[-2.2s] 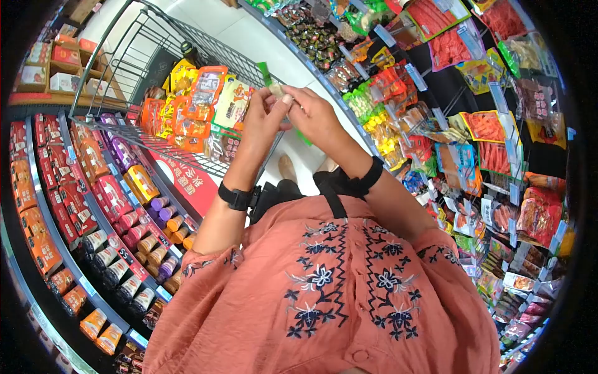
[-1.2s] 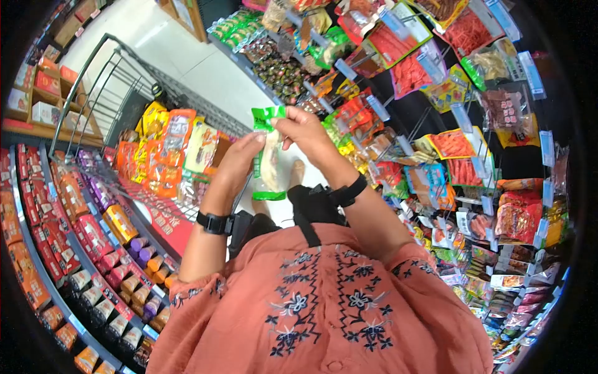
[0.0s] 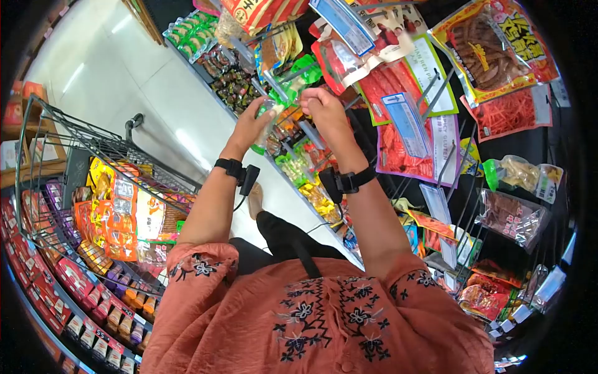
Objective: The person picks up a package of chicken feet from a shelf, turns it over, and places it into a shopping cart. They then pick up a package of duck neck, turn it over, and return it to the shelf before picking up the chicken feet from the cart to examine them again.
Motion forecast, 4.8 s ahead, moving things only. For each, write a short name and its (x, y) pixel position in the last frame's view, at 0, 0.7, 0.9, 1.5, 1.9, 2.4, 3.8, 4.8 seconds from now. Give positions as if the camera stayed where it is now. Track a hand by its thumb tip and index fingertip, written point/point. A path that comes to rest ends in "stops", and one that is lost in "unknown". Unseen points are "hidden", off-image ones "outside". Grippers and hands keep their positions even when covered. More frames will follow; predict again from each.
green and clear chicken feet packet: (267, 123) (274, 112) (274, 111) (290, 90) (303, 84) (295, 89) stops
green and clear chicken feet packet: hidden hidden hidden hidden hidden hidden (186, 231) (158, 265)
left hand: (274, 113)/(268, 98) (278, 105)/(271, 90) (277, 103)/(269, 90) (278, 98)/(269, 84) (268, 120)/(256, 108) (245, 152)/(233, 137) (186, 236)/(183, 232) (139, 268)/(143, 266)
right hand: (308, 100)/(303, 96) (301, 94)/(292, 86) (301, 93)/(292, 85) (302, 90)/(303, 75) (314, 79)/(318, 70) (307, 89)/(309, 78) (273, 269)/(267, 258) (283, 268)/(277, 256)

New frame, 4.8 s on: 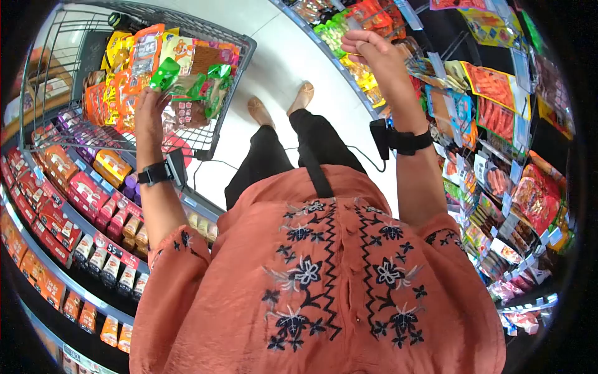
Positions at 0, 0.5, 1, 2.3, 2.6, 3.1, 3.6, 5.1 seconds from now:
green and clear chicken feet packet: (179, 84) (171, 70) (172, 68) (201, 54) (189, 56) (181, 64) (183, 61) (209, 36)
left hand: (153, 91)/(159, 89) (139, 86)/(147, 77) (130, 85)/(139, 72) (155, 85)/(162, 75) (178, 80)/(181, 57) (163, 85)/(178, 57) (163, 78)/(181, 48) (159, 66)/(172, 52)
right hand: (359, 41)/(348, 35) (374, 57)/(361, 50) (370, 48)/(357, 41) (209, 69)/(209, 66) (202, 90)/(197, 56) (245, 34)/(227, 33) (228, 43)/(216, 44) (208, 3)/(185, 12)

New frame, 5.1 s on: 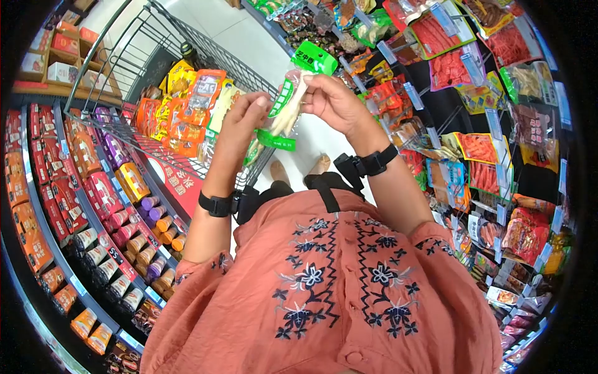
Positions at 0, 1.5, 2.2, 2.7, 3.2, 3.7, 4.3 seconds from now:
green and clear chicken feet packet: (293, 96) (347, 44) (353, 40) (357, 37) (368, 32) stops
left hand: (263, 103)/(268, 98) (356, 34)/(350, 30) (360, 34)/(355, 29) (363, 31)/(356, 25) (357, 29)/(346, 26) (259, 49)/(254, 52) (250, 122)/(248, 118)
right hand: (309, 77)/(289, 76) (388, 22)/(384, 21) (372, 21)/(370, 21) (376, 22)/(374, 23) (383, 20)/(381, 20) (380, 24)/(382, 21) (349, 70)/(347, 65)

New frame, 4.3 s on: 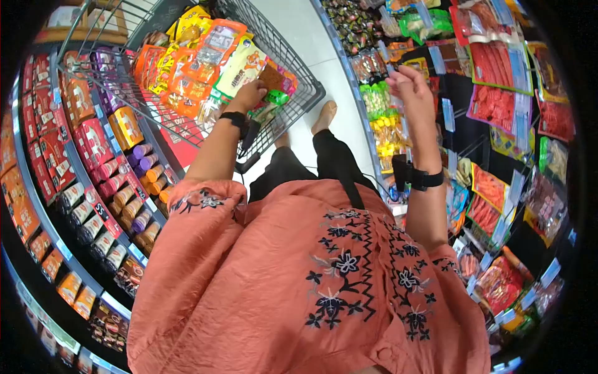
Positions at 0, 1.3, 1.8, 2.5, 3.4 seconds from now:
green and clear chicken feet packet: (269, 105) (262, 114) (296, 152) (355, 135) (344, 134)
left hand: (265, 91)/(263, 85) (224, 84)/(229, 83) (242, 111)/(253, 108) (350, 147)/(338, 104) (331, 128)/(350, 109)
right hand: (401, 77)/(398, 68) (321, 124)/(313, 110) (321, 162)/(305, 150) (342, 194)/(346, 170) (401, 162)/(387, 148)

